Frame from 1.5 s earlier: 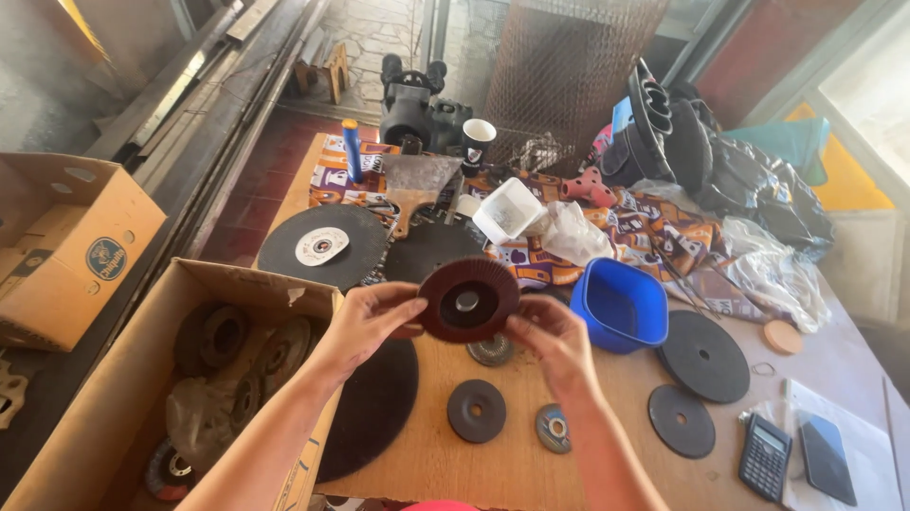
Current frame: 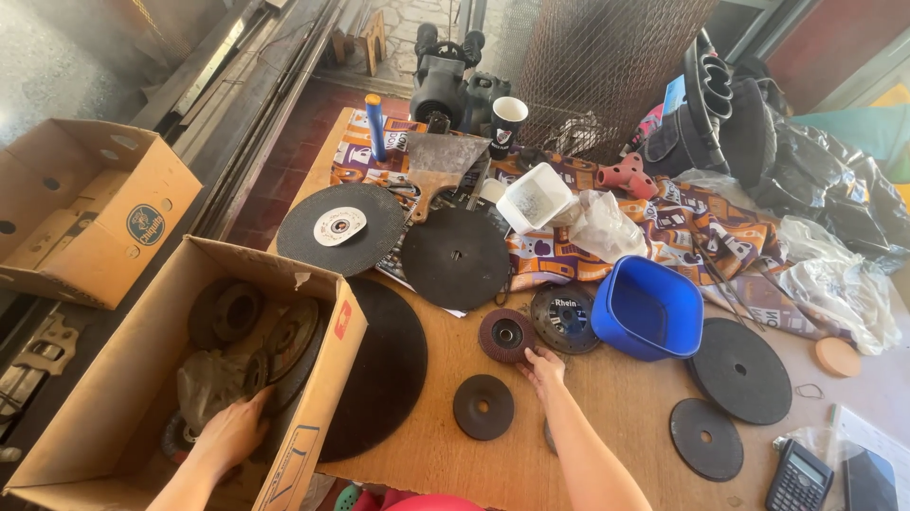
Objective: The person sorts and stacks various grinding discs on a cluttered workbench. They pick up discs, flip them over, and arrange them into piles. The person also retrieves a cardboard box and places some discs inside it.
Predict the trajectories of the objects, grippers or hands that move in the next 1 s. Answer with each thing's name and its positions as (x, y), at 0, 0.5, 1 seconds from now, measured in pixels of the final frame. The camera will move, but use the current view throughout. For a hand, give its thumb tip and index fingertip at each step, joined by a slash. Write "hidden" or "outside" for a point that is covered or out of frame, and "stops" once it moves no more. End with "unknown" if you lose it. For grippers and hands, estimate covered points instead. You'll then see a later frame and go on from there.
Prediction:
left hand: (260, 420)/(272, 385) (284, 411)/(272, 384) (287, 377)/(269, 379)
right hand: (525, 348)/(532, 346) (534, 344)/(538, 345) (505, 357)/(508, 354)

